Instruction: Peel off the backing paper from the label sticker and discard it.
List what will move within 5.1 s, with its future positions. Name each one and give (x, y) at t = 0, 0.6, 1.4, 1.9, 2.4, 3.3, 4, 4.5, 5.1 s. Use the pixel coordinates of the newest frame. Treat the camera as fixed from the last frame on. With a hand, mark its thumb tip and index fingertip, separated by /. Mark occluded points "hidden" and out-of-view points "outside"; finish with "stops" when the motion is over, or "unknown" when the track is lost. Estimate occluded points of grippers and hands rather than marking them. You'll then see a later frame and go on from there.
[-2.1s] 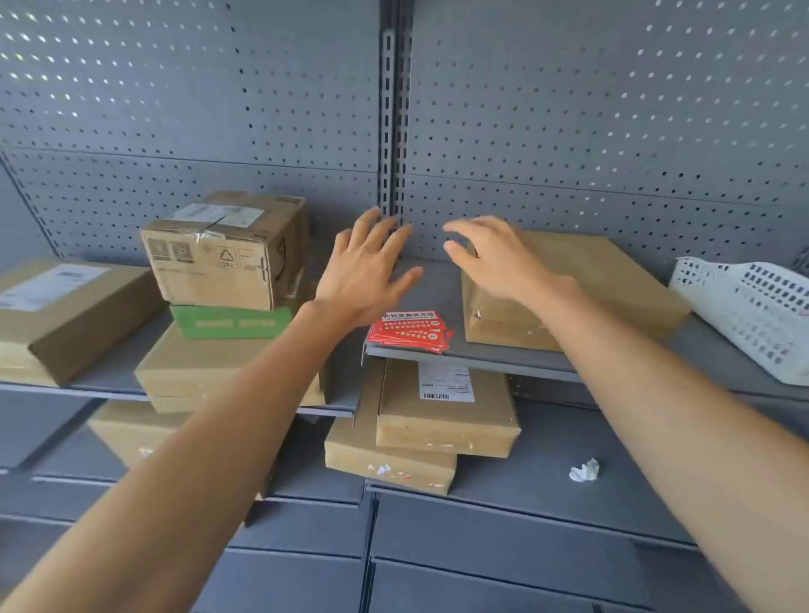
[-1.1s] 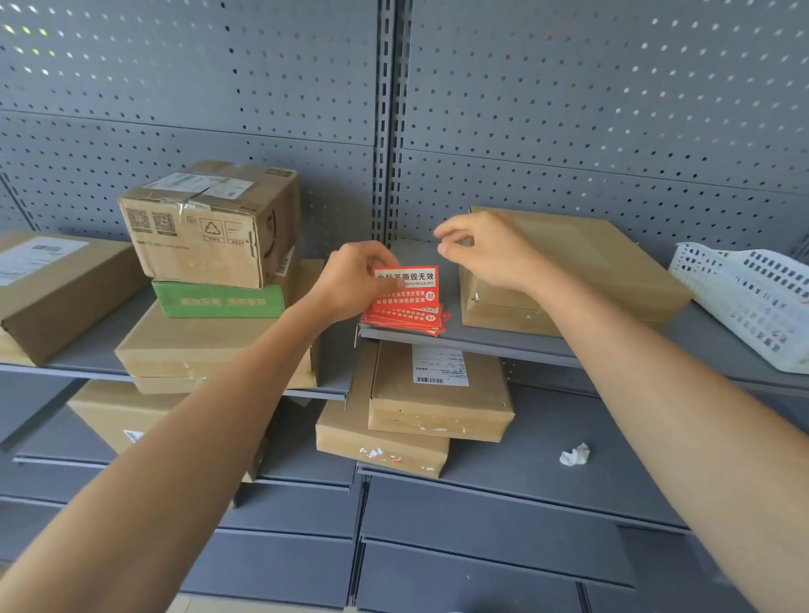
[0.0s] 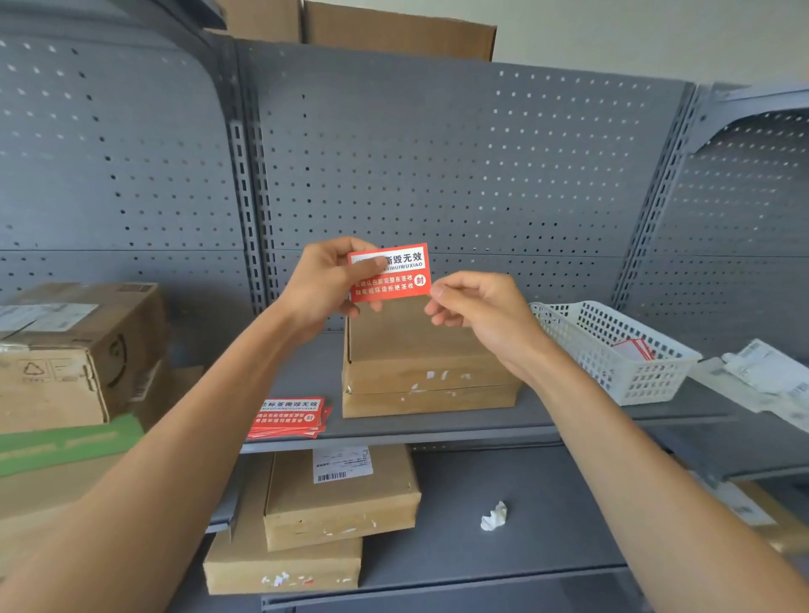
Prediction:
red and white label sticker: (389, 273) (412, 266) (450, 306) (447, 308) (442, 314) (428, 255) (457, 249) (607, 281) (631, 298)
red-edged white backing paper: hidden hidden hidden hidden hidden (479, 265) (595, 276) (648, 311) (632, 351)
left hand: (385, 263)/(380, 266) (404, 270)/(393, 263) (451, 281)/(462, 284) (444, 279)/(455, 280) (443, 283)/(453, 292) (386, 263)/(398, 274) (427, 251)/(440, 260) (571, 277)/(584, 288) (598, 294)/(610, 304)
right hand: (437, 292)/(428, 300) (457, 269)/(441, 281) (469, 270)/(456, 288) (461, 282)/(451, 290) (458, 287)/(450, 296) (518, 287)/(508, 289) (615, 287)/(606, 288) (672, 314)/(657, 314) (663, 331)/(674, 344)

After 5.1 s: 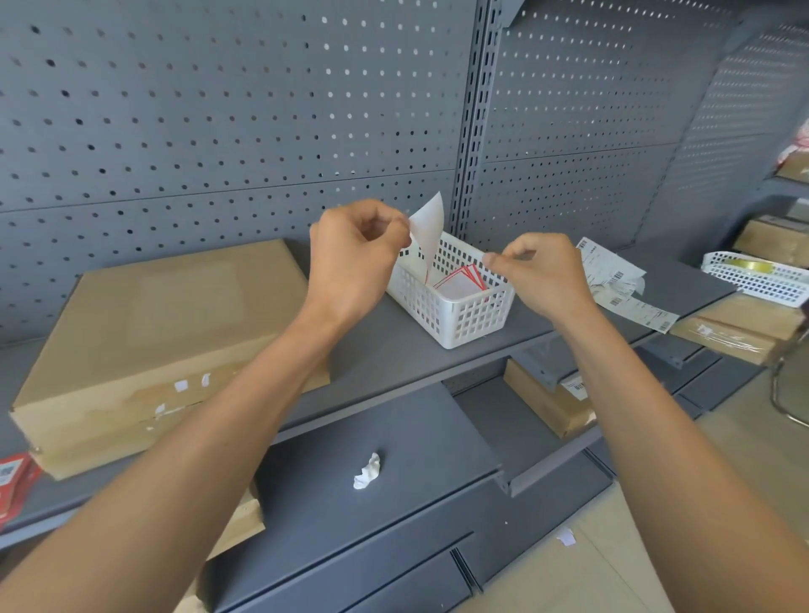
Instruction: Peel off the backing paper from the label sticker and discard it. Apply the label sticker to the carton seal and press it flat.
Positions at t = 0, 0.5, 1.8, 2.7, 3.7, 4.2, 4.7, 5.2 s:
red and white label sticker: (427, 229) (382, 248) (149, 371) (198, 408) (200, 399) (195, 399) (184, 402) (148, 328)
flat brown cardboard carton: (164, 344) (164, 344) (164, 344) (164, 344) (164, 344) (164, 344) (150, 353) (124, 332)
left hand: (396, 227)/(412, 238) (377, 235)/(373, 256) (69, 385)/(80, 403) (124, 422)/(140, 430) (129, 408)/(142, 421) (131, 404)/(136, 426) (95, 405)/(12, 375) (96, 328)/outside
right hand: (484, 256)/(494, 270) (399, 215)/(401, 252) (206, 356)/(207, 375) (253, 394)/(252, 407) (248, 383)/(255, 399) (243, 380)/(261, 402) (251, 374)/(325, 304) (206, 291)/(313, 221)

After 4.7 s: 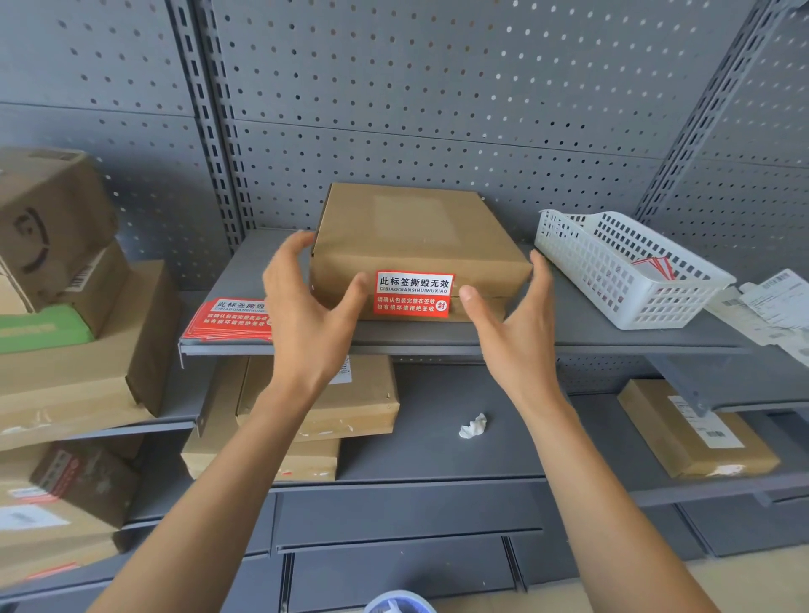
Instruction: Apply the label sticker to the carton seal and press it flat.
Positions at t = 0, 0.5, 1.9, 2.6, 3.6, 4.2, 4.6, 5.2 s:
red and white label sticker: (413, 294) (434, 222) (441, 195) (442, 219) (437, 240) (437, 225) (438, 216) (443, 210)
flat brown cardboard carton: (415, 245) (428, 219) (437, 198) (438, 219) (437, 238) (435, 225) (437, 218) (442, 212)
left hand: (362, 274)/(317, 238) (405, 212)/(351, 158) (393, 207)/(356, 136) (379, 192)/(352, 158) (408, 204)/(356, 187) (399, 209)/(353, 157) (422, 224)/(352, 138) (425, 226)/(366, 140)
right hand: (465, 289)/(533, 250) (483, 204)/(574, 168) (489, 214)/(576, 153) (531, 209)/(569, 176) (479, 209)/(558, 191) (488, 209)/(562, 176) (457, 218)/(563, 163) (452, 222)/(573, 157)

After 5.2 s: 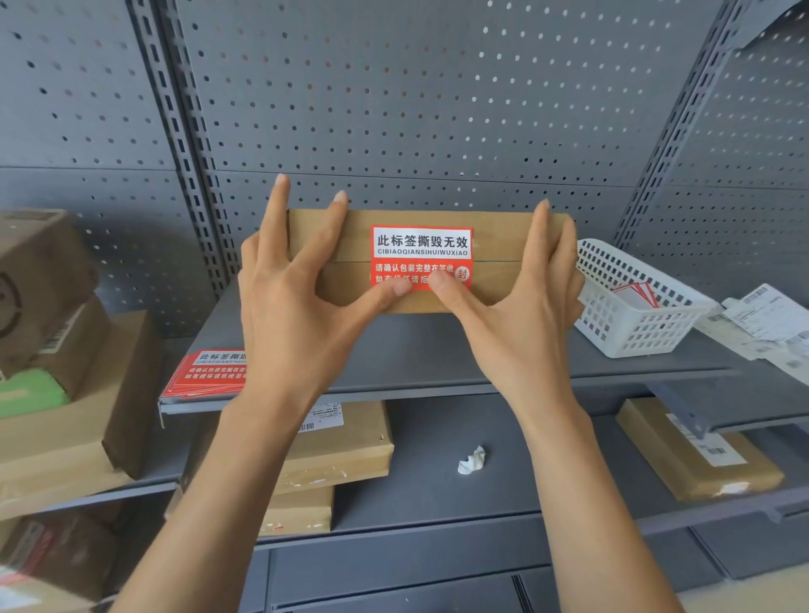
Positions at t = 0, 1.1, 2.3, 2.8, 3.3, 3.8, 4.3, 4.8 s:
red and white label sticker: (422, 258) (414, 265) (403, 287) (420, 251) (437, 273) (422, 290) (388, 322) (384, 345)
flat brown cardboard carton: (422, 259) (411, 266) (403, 284) (410, 256) (421, 275) (411, 284) (390, 289) (386, 298)
left hand: (405, 276)/(343, 194) (362, 268)/(332, 209) (335, 249)/(327, 240) (349, 323)/(304, 206) (369, 327)/(332, 243) (346, 345)/(326, 256) (303, 366)/(304, 276) (295, 373)/(308, 300)
right hand: (432, 269)/(546, 199) (471, 277)/(525, 205) (468, 253)/(491, 225) (519, 224)/(527, 186) (483, 305)/(481, 305) (482, 311)/(477, 312) (469, 306)/(502, 263) (461, 332)/(488, 294)

